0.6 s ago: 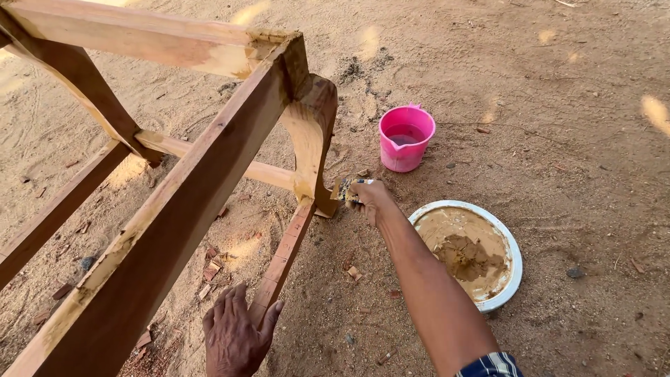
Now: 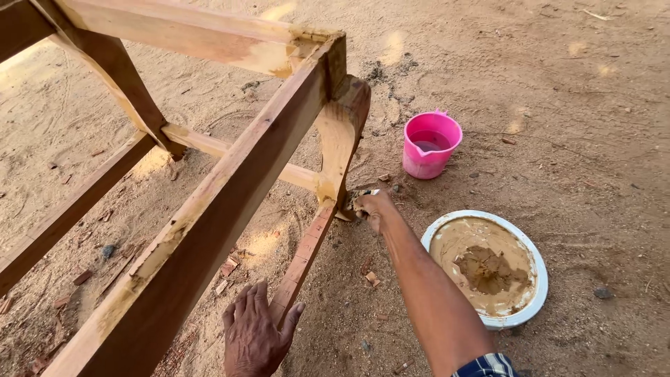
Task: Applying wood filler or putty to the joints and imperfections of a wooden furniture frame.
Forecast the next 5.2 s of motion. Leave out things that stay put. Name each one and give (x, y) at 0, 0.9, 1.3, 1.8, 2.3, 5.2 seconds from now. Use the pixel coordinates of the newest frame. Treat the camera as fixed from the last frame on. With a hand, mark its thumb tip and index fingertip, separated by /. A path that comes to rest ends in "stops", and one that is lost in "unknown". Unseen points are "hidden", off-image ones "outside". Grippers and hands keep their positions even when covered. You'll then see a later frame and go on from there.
small putty scraper: (355, 202) (381, 132) (398, 81) (372, 202) (358, 182) (397, 367)
left hand: (298, 306)/(260, 283) (301, 301)/(266, 279) (299, 297)/(267, 277) (302, 297)/(266, 278) (301, 293)/(266, 274) outside
right hand: (357, 202)/(357, 204) (387, 127)/(385, 130) (406, 86)/(407, 87) (372, 205)/(374, 208) (364, 175)/(364, 175) outside/(404, 367)

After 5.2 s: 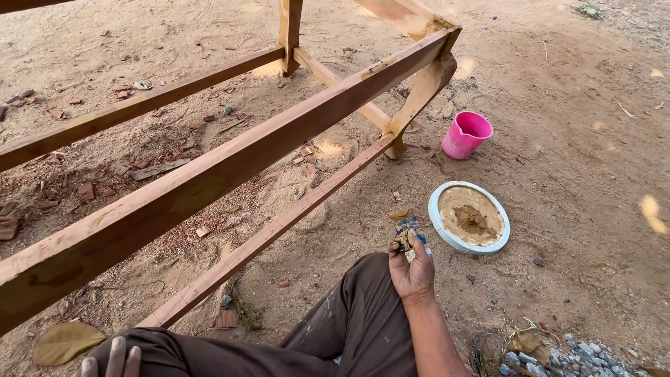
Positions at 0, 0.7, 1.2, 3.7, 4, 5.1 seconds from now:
small putty scraper: (407, 230) (403, 233) (394, 228) (310, 220) (311, 223) hidden
wooden furniture frame: (199, 178) (199, 178) (199, 178) (199, 178) (197, 220) (32, 140)
left hand: (140, 365)/(125, 350) (149, 344)/(102, 338) (133, 342)/(106, 335) (223, 294)/(175, 282) (151, 300)/(31, 286) outside
right hand: (412, 237)/(411, 233) (408, 236)/(407, 231) (400, 232)/(400, 228) (310, 225)/(308, 230) (310, 233)/(309, 230) unknown

